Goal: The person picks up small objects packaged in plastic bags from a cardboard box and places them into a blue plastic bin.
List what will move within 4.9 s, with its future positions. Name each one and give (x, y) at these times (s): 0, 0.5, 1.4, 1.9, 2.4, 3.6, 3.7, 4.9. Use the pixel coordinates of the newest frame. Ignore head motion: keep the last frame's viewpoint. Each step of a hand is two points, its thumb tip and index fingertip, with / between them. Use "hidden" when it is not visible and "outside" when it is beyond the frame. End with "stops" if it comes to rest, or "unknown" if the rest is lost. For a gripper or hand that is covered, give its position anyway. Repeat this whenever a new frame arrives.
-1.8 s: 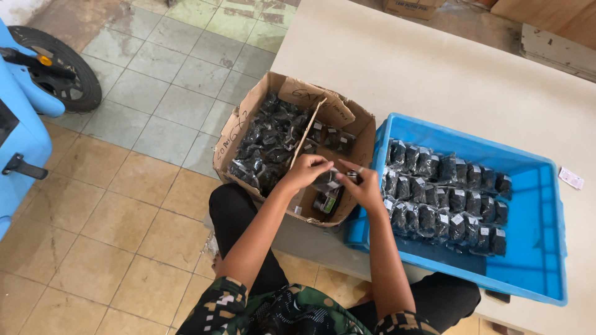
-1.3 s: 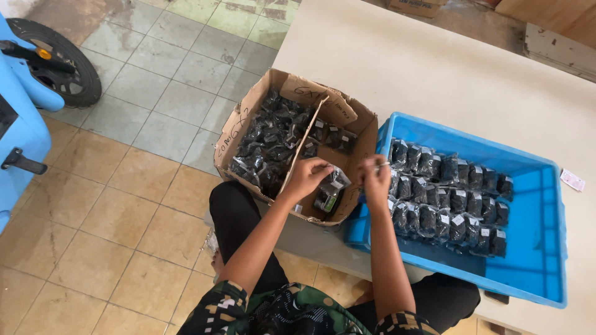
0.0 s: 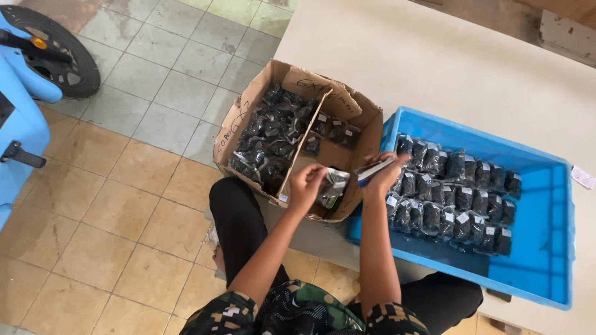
small plastic bag of black parts: (333, 182) (318, 178) (333, 157) (332, 151) (329, 147) (324, 150) stops
small metal stapler: (374, 170) hidden hidden hidden hidden hidden hidden (294, 192)
left hand: (326, 174)/(325, 174) (313, 161)/(311, 161) (340, 155)/(331, 149) (335, 155)/(339, 139) (339, 168)/(340, 147) (321, 192)/(313, 163) (322, 191)/(314, 164) (280, 152)/(270, 129)
right hand: (415, 160)/(385, 164) (318, 175)/(312, 177) (325, 165)/(336, 157) (333, 151)/(338, 138) (331, 149)/(330, 146) (317, 179)/(343, 161) (316, 180)/(340, 162) (313, 159)/(333, 134)

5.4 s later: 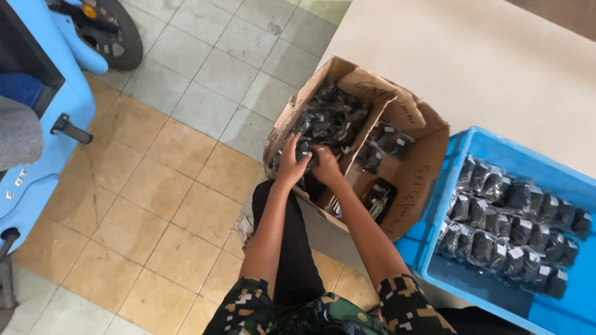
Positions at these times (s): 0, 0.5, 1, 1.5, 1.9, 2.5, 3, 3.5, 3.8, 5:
small plastic bag of black parts: hidden (309, 170) (364, 184) (415, 217) (408, 221) (374, 197) (372, 189) (375, 192) (389, 201) (393, 228)
small metal stapler: (335, 206) (335, 206) (335, 206) hidden hidden hidden hidden (386, 185) (400, 207) (400, 224)
left hand: (315, 155)/(304, 129) (310, 152)/(301, 130) (370, 177)/(371, 172) (421, 205)/(422, 207) (421, 222)/(415, 214) (373, 188)/(368, 185) (370, 184)/(370, 181) (375, 183)/(377, 182) (385, 195)/(387, 192) (401, 220)/(404, 218)
right hand: (305, 166)/(306, 143) (317, 169)/(317, 169) (376, 178)/(380, 173) (427, 212)/(429, 204) (424, 217)/(423, 207) (374, 185)/(371, 187) (340, 183)/(347, 171) (393, 189)/(396, 183) (401, 214)/(407, 202) (400, 233)/(397, 222)

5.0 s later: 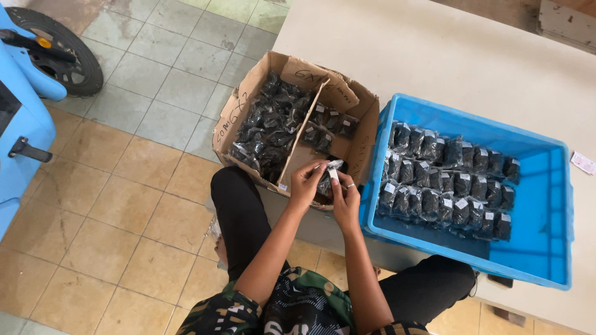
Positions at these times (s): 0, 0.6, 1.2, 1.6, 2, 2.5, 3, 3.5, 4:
small plastic bag of black parts: (326, 181) (326, 158) (331, 154) (336, 153) (323, 151) (325, 150) (326, 154) (328, 160) (332, 164)
small metal stapler: (335, 179) (361, 170) (359, 167) (362, 172) (363, 176) (362, 173) (363, 177) (356, 183) (349, 185)
left hand: (328, 169)/(331, 167) (322, 150)/(321, 148) (340, 168)/(331, 149) (343, 169)/(332, 157) (324, 152)/(319, 143) (340, 172)/(326, 146) (329, 164)/(323, 145) (330, 170)/(328, 150) (331, 176)/(332, 155)
right hand: (336, 186)/(333, 178) (341, 172)/(349, 169) (333, 168)/(348, 167) (338, 169)/(351, 175) (341, 174)/(352, 182) (337, 171)/(352, 175) (337, 177)/(351, 182) (327, 192)/(349, 185) (325, 190)/(344, 189)

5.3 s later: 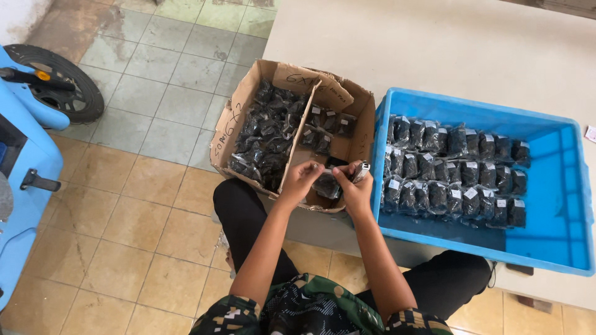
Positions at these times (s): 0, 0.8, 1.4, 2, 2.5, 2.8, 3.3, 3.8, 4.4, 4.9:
small plastic bag of black parts: (327, 182) (332, 175) (329, 184) (325, 173) (329, 176) (329, 176) (329, 176) (326, 172) (322, 168) (332, 172)
small metal stapler: (360, 172) (361, 175) (365, 168) (334, 174) (337, 175) (338, 176) (338, 178) (340, 171) (330, 167) (342, 175)
left hand: (325, 171)/(327, 175) (344, 186)/(340, 168) (323, 170)/(331, 169) (320, 161)/(330, 159) (326, 168)/(335, 167) (328, 169)/(335, 171) (328, 167)/(332, 169) (332, 165)/(332, 169) (321, 163)/(321, 164) (328, 166)/(334, 165)
right hand: (335, 173)/(351, 178) (341, 175)/(352, 184) (341, 174)/(354, 175) (331, 185)/(334, 174) (335, 186)/(340, 177) (336, 185)/(342, 177) (336, 186)/(343, 174) (337, 181)/(341, 165) (326, 171)/(331, 158) (335, 182)/(344, 170)

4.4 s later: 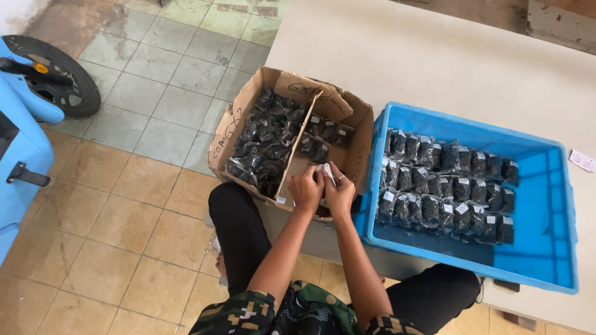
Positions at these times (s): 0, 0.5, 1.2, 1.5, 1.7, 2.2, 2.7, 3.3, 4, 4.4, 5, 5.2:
small plastic bag of black parts: (321, 176) (331, 180) (338, 181) (339, 181) (339, 182) (338, 182) (326, 161) (308, 190) (307, 186) (312, 184) (323, 167) (326, 155)
small metal stapler: (330, 175) (340, 183) (346, 188) (345, 190) (345, 190) (343, 190) (342, 172) (341, 156) hidden hidden hidden hidden
left hand: (321, 170)/(320, 172) (328, 174)/(334, 174) (336, 174)/(340, 177) (334, 176)/(339, 178) (333, 175)/(338, 178) (333, 179)/(337, 183) (325, 146)/(328, 155) (299, 169)/(305, 176) (311, 169)/(308, 169) (314, 167)/(314, 173) (325, 150)/(320, 140) (322, 163)/(313, 154)
right hand: (325, 179)/(331, 167) (333, 190)/(343, 179) (339, 188)/(348, 183) (339, 192)/(347, 185) (339, 193)/(347, 186) (338, 191)/(345, 183) (329, 158)/(325, 149) (335, 161)/(341, 144) (307, 208)/(309, 183) (332, 170)/(312, 170) (322, 188)/(327, 174) (324, 180)/(336, 168)

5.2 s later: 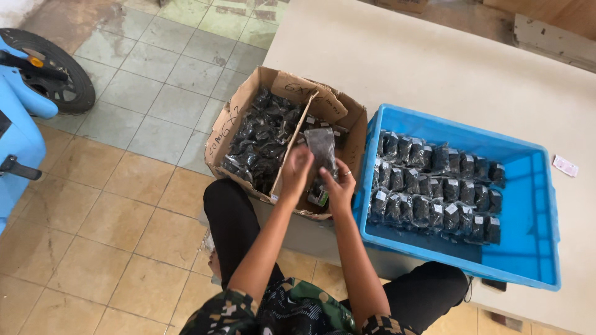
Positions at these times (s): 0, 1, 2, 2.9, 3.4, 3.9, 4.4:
small plastic bag of black parts: (320, 152) (323, 142) (315, 151) (302, 166) stops
left hand: (316, 157)/(308, 151) (329, 169)/(321, 153) (315, 149)/(317, 148) (326, 171)/(303, 159) (326, 170)/(304, 164) (326, 171)/(303, 166) (324, 175)/(305, 167)
right hand: (318, 176)/(330, 164) (327, 171)/(333, 158) (321, 172)/(324, 158) (327, 172)/(328, 173) (326, 179)/(329, 182) (330, 177)/(330, 181) (340, 158)/(338, 159)

